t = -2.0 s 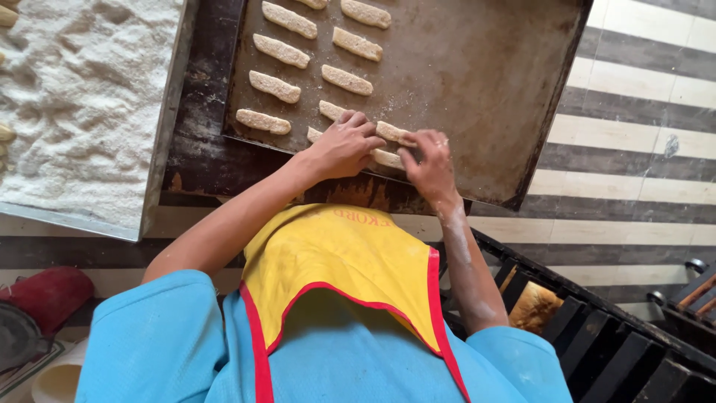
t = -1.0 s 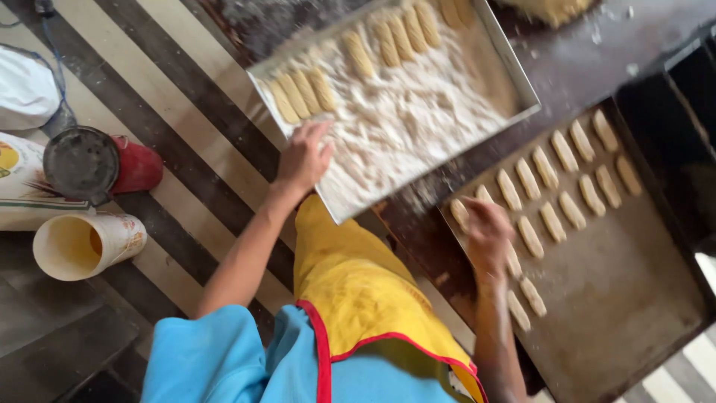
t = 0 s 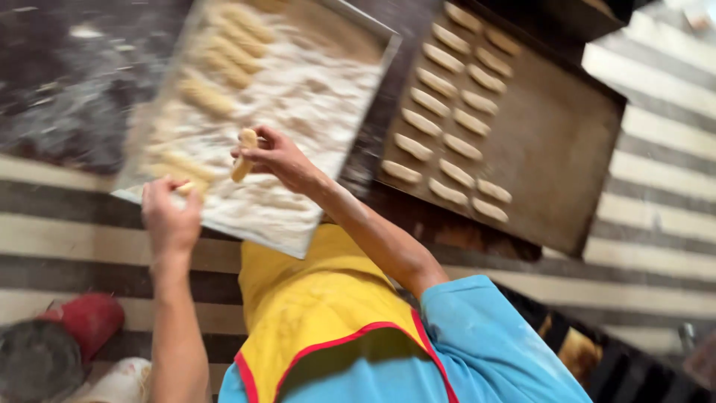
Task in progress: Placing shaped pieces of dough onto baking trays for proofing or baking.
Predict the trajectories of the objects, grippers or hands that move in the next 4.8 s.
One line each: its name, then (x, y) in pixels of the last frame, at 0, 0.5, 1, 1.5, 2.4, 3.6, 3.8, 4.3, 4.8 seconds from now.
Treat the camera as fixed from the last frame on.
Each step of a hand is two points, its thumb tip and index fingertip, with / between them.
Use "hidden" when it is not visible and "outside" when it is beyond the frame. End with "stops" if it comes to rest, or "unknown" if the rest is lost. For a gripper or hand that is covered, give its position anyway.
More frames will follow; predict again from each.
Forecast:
oblong dough piece: (244, 154) (496, 156) (497, 161) (516, 184) stops
oblong dough piece: (182, 186) (221, 171) (383, 140) (521, 149) (516, 148) (514, 169) stops
oblong dough piece: (207, 97) (207, 97) (207, 97) (207, 97) (207, 97) (210, 145) (206, 142) (462, 155) (537, 148)
oblong dough piece: hidden hidden hidden hidden hidden (179, 247) (185, 236) (202, 202) (435, 125)
left hand: (192, 190)/(180, 186) (201, 153)/(209, 151) (388, 127)/(376, 119) (514, 145)/(524, 140) (497, 138)/(513, 119) (183, 237)/(170, 227) (175, 229)/(168, 225) (188, 192)/(194, 187) (449, 124)/(438, 113)
right hand: (248, 151)/(248, 138) (493, 160)/(496, 153) (489, 169)/(495, 156) (520, 162)/(527, 152) (526, 158)/(531, 144) (205, 153)/(204, 140) (207, 152)/(215, 147) (461, 153)/(456, 144) (538, 156)/(539, 142)

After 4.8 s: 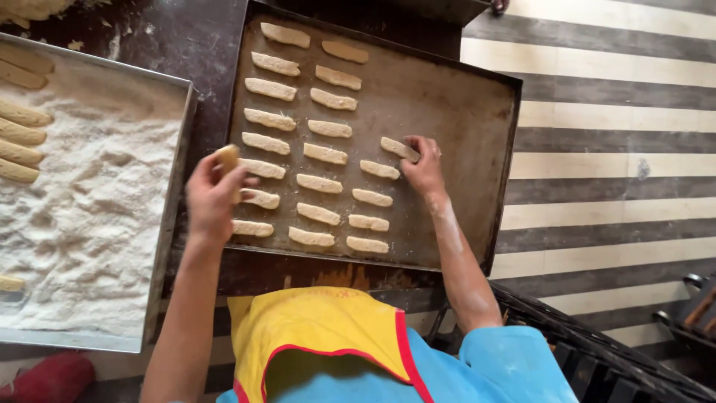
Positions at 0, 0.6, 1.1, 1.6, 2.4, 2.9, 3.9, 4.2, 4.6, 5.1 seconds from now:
oblong dough piece: (399, 149) (412, 146) (412, 146) (406, 147) (387, 158) stops
oblong dough piece: (229, 168) (425, 119) (411, 121) (412, 120) (393, 119) (389, 132) stops
oblong dough piece: (13, 170) (13, 170) (13, 170) (13, 170) (13, 170) (13, 170) (53, 187) (79, 197) (385, 139) (401, 110)
oblong dough piece: hidden hidden hidden hidden hidden (3, 309) (10, 317) (15, 313) (146, 238) (361, 106)
left hand: (242, 165)/(235, 152) (407, 115)/(423, 107) (400, 126)/(402, 113) (395, 155)/(399, 137) (249, 206)/(240, 189) (138, 278)/(115, 268) (38, 291)/(34, 294) (20, 294)/(25, 287) (147, 228)/(147, 215) (347, 120)/(359, 105)
right hand: (408, 155)/(407, 139) (420, 147)/(424, 133) (417, 131)/(423, 115) (411, 158)/(416, 140) (391, 127)/(396, 111) (380, 140)/(383, 126) (49, 202)/(61, 194) (81, 174)/(87, 170) (383, 140)/(386, 126) (427, 132)/(420, 120)

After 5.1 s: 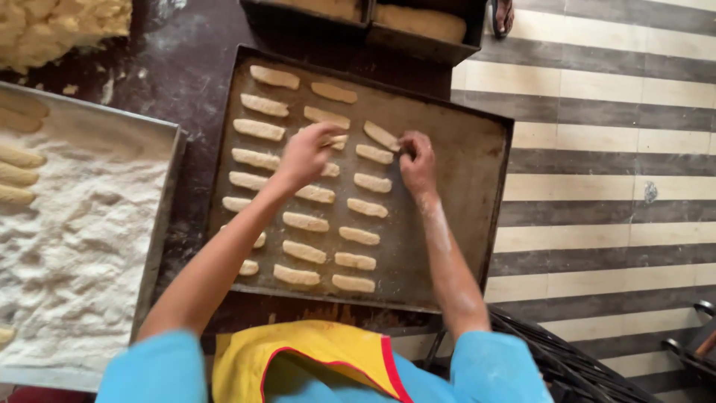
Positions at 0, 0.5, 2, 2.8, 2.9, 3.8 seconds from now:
oblong dough piece: (381, 135) (389, 140) (367, 137) (311, 203) stops
oblong dough piece: (333, 139) (397, 110) (371, 124) stops
oblong dough piece: hidden hidden hidden outside outside (84, 212)
oblong dough piece: hidden hidden hidden hidden outside (66, 374)
left hand: (325, 148)/(337, 134) (376, 115)/(396, 98) (336, 137)/(338, 122) (104, 323)/(86, 316) (95, 329)/(79, 321) (67, 343)/(58, 332)
right hand: (408, 156)/(400, 145) (414, 138)/(419, 125) (381, 144)/(389, 125) (361, 154)/(367, 135) (341, 160)/(344, 145) (80, 214)/(68, 204)

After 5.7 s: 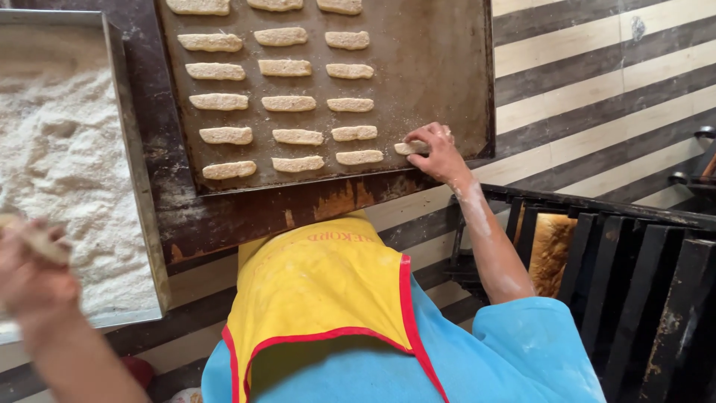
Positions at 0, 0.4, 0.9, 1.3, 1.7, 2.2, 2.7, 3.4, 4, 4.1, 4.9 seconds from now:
oblong dough piece: (412, 147) (412, 143) (402, 159) stops
oblong dough piece: (34, 240) (302, 104) (465, 127) (442, 133) (446, 137) (448, 138) (443, 140) hidden hidden hidden hidden
oblong dough piece: hidden hidden hidden hidden hidden hidden hidden outside outside (3, 361) outside
left hand: (22, 232)/(14, 222) (317, 122)/(312, 116) (434, 127)/(456, 107) (419, 135)/(419, 134) (421, 140)/(423, 136) (426, 142)/(429, 138) (339, 119)/(339, 105) (92, 278)/(81, 268) (16, 339)/outside (19, 345)/(1, 333) outside
right hand: (411, 157)/(410, 141) (426, 160)/(428, 140) (494, 186)/(496, 175) (447, 143)/(448, 127) (460, 149)/(461, 129) (459, 146)/(461, 131) (433, 153)/(431, 135) (313, 152)/(313, 136) outside outside outside

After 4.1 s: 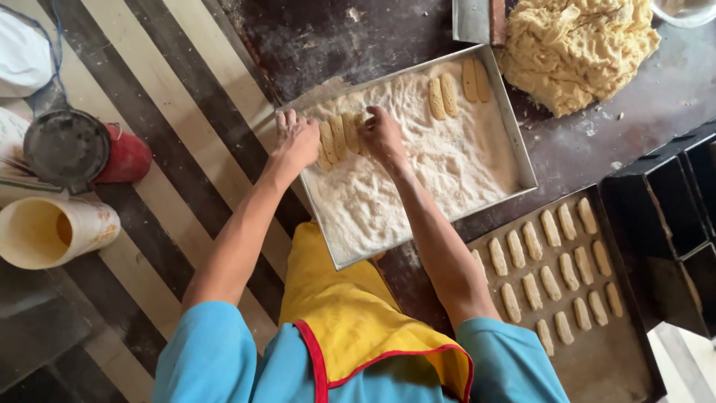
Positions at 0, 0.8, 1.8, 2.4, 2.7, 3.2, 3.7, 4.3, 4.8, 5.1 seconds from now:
oblong dough piece: (364, 132) (358, 105) (493, 322) outside (533, 393) (530, 385) (527, 388) (523, 392) (517, 387) (512, 385)
oblong dough piece: (317, 151) (324, 141) (383, 190) (493, 295) (525, 321) outside outside outside stops
left hand: (305, 143)/(310, 127) (313, 133)/(316, 128) (376, 176)/(382, 164) (491, 286)/(494, 269) (529, 321)/(528, 296) outside outside (521, 388)/(532, 383) (514, 381)/(526, 376) (523, 356)/(540, 350)
right hand: (367, 124)/(368, 108) (351, 104)/(353, 94) (498, 322)/(500, 311) outside (520, 396)/(532, 386) outside outside outside outside/(539, 400) (515, 395)/(528, 389)

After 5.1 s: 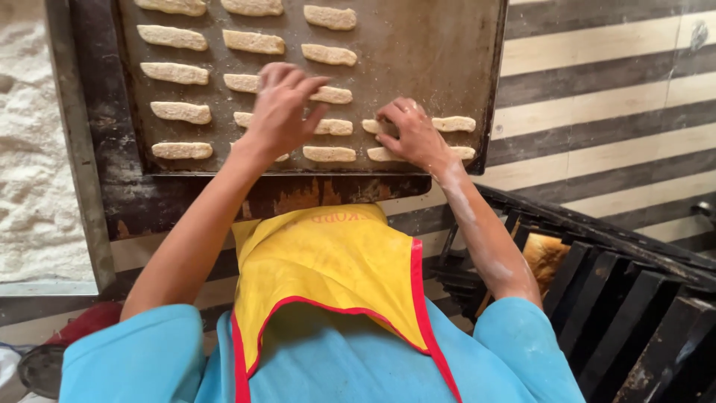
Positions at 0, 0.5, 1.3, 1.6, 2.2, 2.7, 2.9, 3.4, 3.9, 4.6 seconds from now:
oblong dough piece: (379, 127) (397, 141) (400, 144) (384, 154) stops
oblong dough piece: (453, 124) (459, 140) (457, 149) (438, 148) hidden hidden hidden (463, 152) stops
oblong dough piece: hidden hidden hidden hidden outside outside (1, 195) outside (385, 128) (387, 125)
oblong dough piece: hidden hidden hidden hidden outside outside outside outside outside (142, 168)
left hand: (325, 110)/(327, 83) (273, 148)/(268, 128) (380, 148)/(381, 133) (356, 155)/(357, 135) (116, 230)/(119, 228) outside (5, 262)/outside outside outside (138, 152)/(127, 135)
right hand: (380, 137)/(381, 117) (462, 137)/(463, 128) (404, 156)/(405, 134) (427, 151)/(430, 130) (262, 157)/(252, 138) outside outside outside (381, 137)/(381, 125) (392, 136)/(390, 115)

